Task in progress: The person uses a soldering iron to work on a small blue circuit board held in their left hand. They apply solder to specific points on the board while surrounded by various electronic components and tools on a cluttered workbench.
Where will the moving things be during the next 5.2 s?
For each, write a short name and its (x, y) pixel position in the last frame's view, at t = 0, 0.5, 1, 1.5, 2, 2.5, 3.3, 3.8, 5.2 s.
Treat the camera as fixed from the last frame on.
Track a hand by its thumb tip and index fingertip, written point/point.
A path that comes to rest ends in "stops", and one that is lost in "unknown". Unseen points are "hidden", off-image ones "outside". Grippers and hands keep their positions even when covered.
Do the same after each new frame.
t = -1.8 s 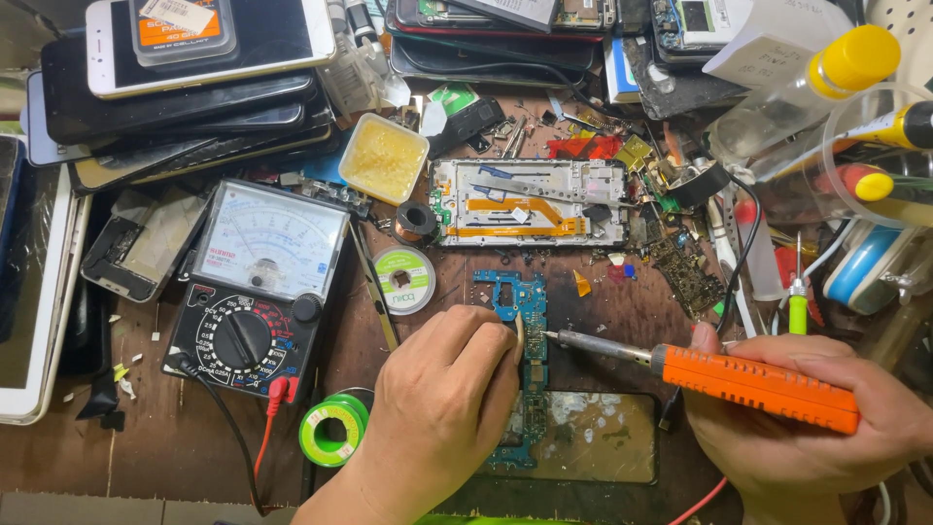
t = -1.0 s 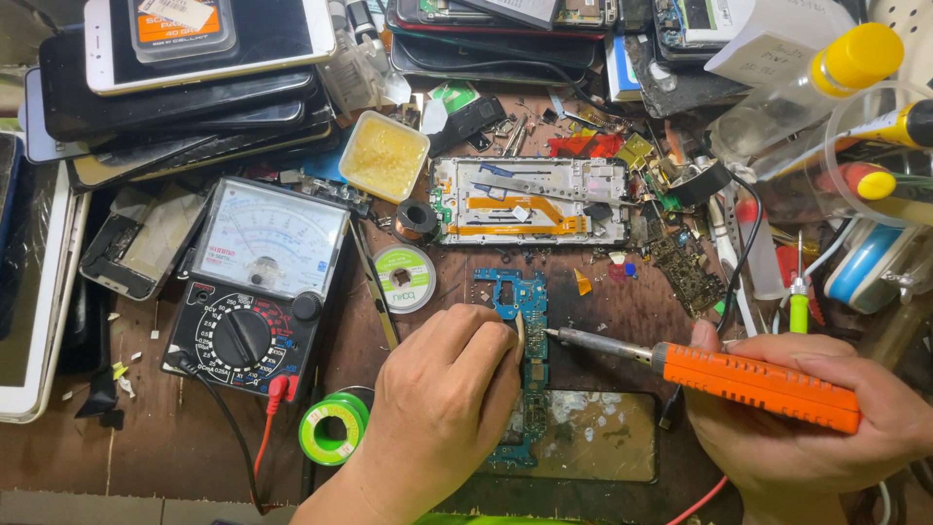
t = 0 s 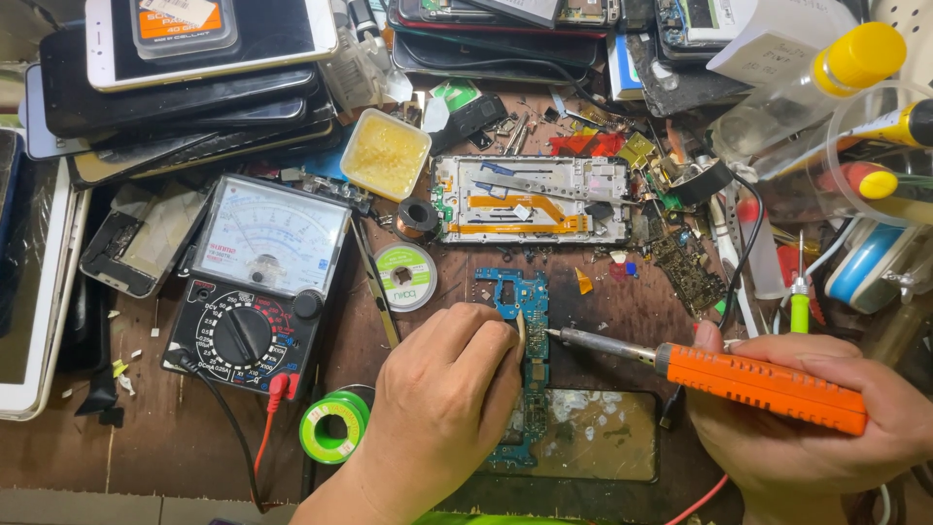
right hand: (695, 317)/(826, 364) (698, 316)/(810, 360) (696, 317)/(810, 362) (696, 312)/(773, 359) (699, 312)/(749, 357) (696, 313)/(819, 359) stops

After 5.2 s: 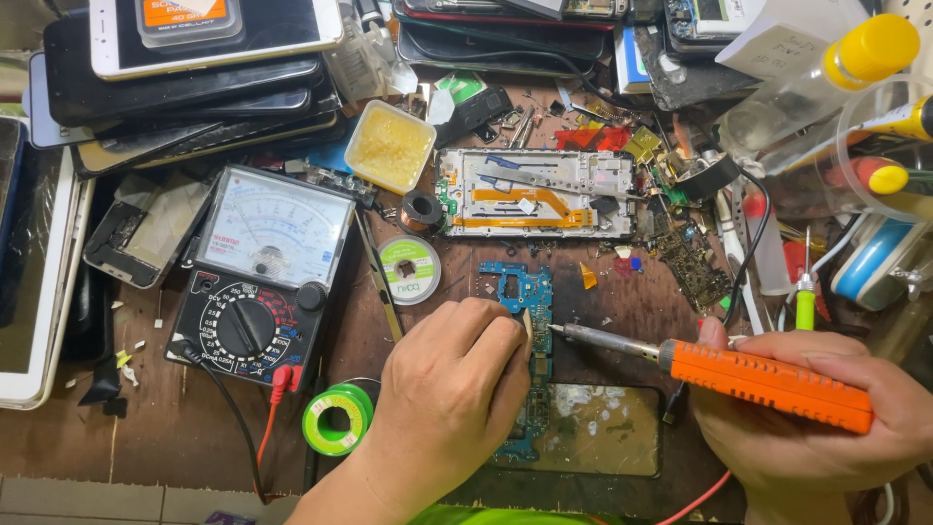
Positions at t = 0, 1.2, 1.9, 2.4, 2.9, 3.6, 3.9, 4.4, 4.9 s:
right hand: (697, 314)/(824, 356) (699, 312)/(825, 357) (699, 311)/(825, 356) (698, 313)/(823, 354) (700, 314)/(826, 353) (712, 313)/(831, 357) (701, 306)/(806, 354) (707, 305)/(828, 352) (733, 309)/(768, 358)

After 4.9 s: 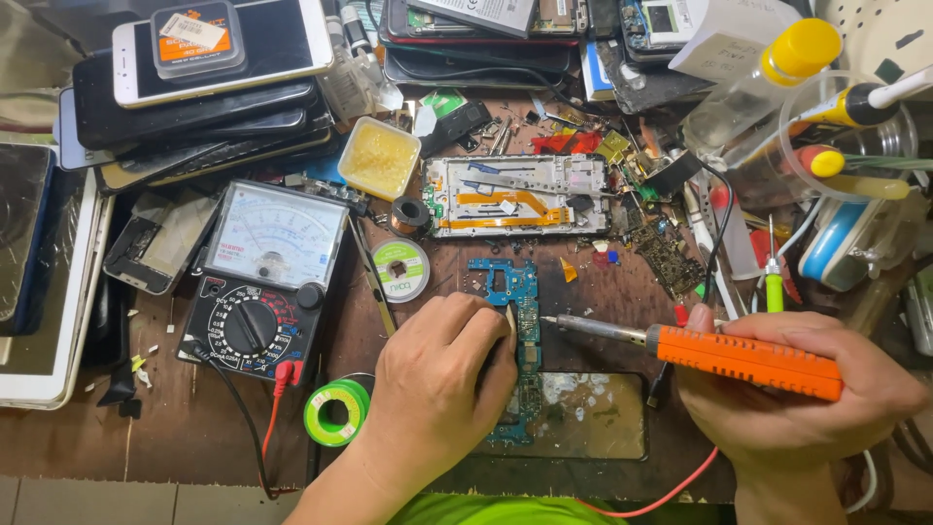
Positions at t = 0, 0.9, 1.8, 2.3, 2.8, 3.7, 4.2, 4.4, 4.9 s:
right hand: (698, 293)/(731, 337) (685, 308)/(753, 325) (685, 306)/(730, 338) (686, 304)/(735, 339) (685, 300)/(798, 328) (681, 305)/(722, 337) (681, 304)/(751, 333) (701, 295)/(814, 334) (685, 298)/(804, 332)

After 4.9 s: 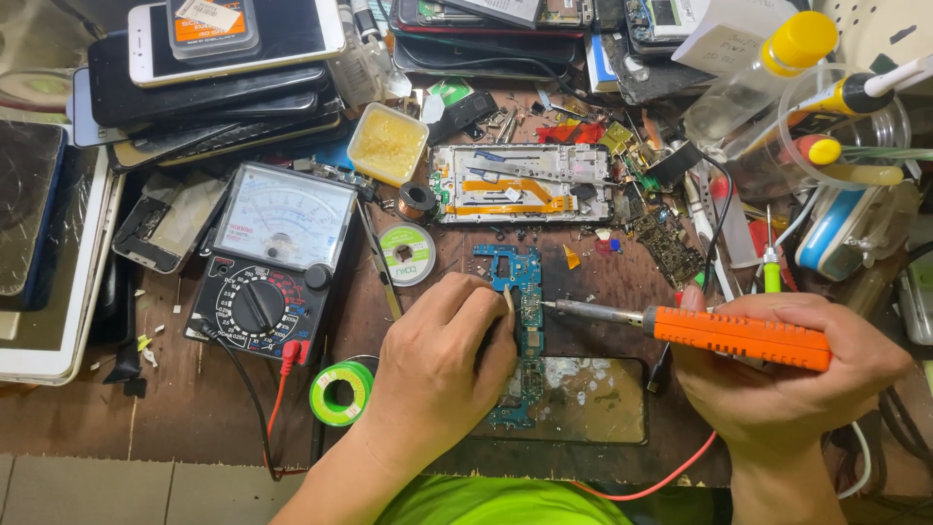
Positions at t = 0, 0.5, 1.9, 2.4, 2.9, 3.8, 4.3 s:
orange soldering iron: (704, 331) (695, 334) (682, 334) (681, 333) (682, 333) stops
right hand: (687, 283)/(802, 312) (678, 285)/(716, 311) (672, 287)/(706, 320) (670, 288)/(705, 317) (670, 287)/(702, 316) (677, 285)/(716, 313) (672, 290)/(706, 314)

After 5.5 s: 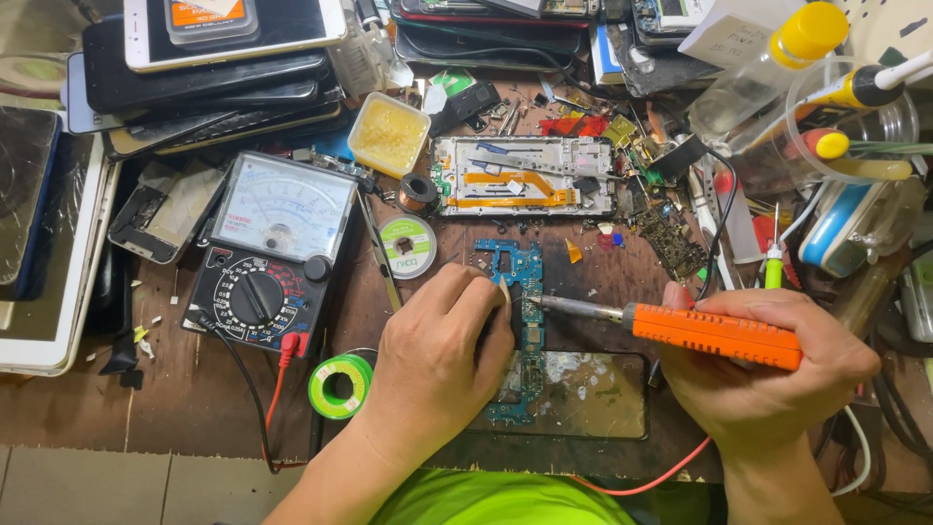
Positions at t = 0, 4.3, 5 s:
left hand: (496, 304)/(487, 318) (510, 405)/(497, 366) (741, 88)/(706, 66)

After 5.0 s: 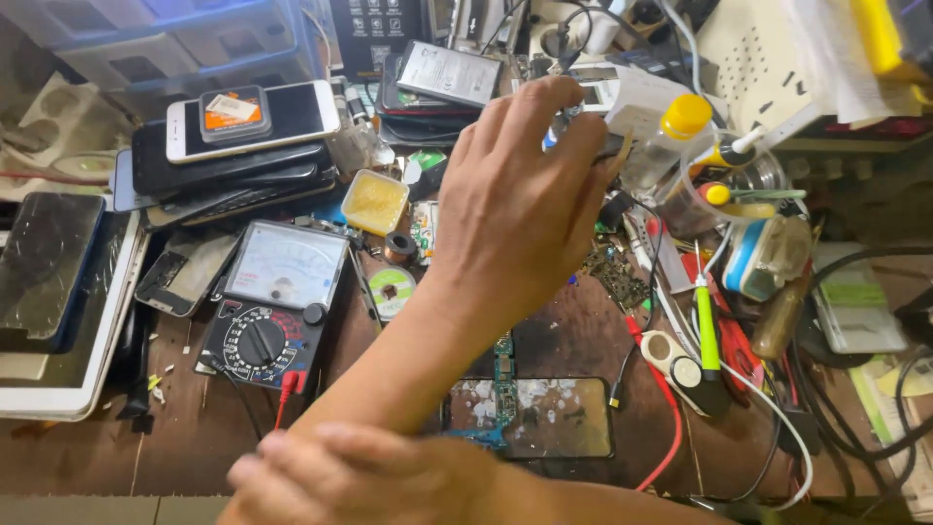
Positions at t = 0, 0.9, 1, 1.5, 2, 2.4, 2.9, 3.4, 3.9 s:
red multimeter probe: (650, 359) (622, 355) (618, 359) (643, 355) (635, 364) (634, 361) (633, 356) (629, 351) (632, 359)
black multimeter probe: hidden (433, 333) (431, 336) (420, 349) (409, 363) (401, 374) (401, 371) (414, 361) (423, 349)
left hand: (607, 164)/(583, 152) (443, 320)/(442, 330) (442, 322)/(443, 332) (421, 345)/(437, 350) (388, 386)/(416, 393) (412, 375)/(420, 386) (416, 369)/(423, 377) (428, 355)/(434, 364) (440, 338)/(442, 344)

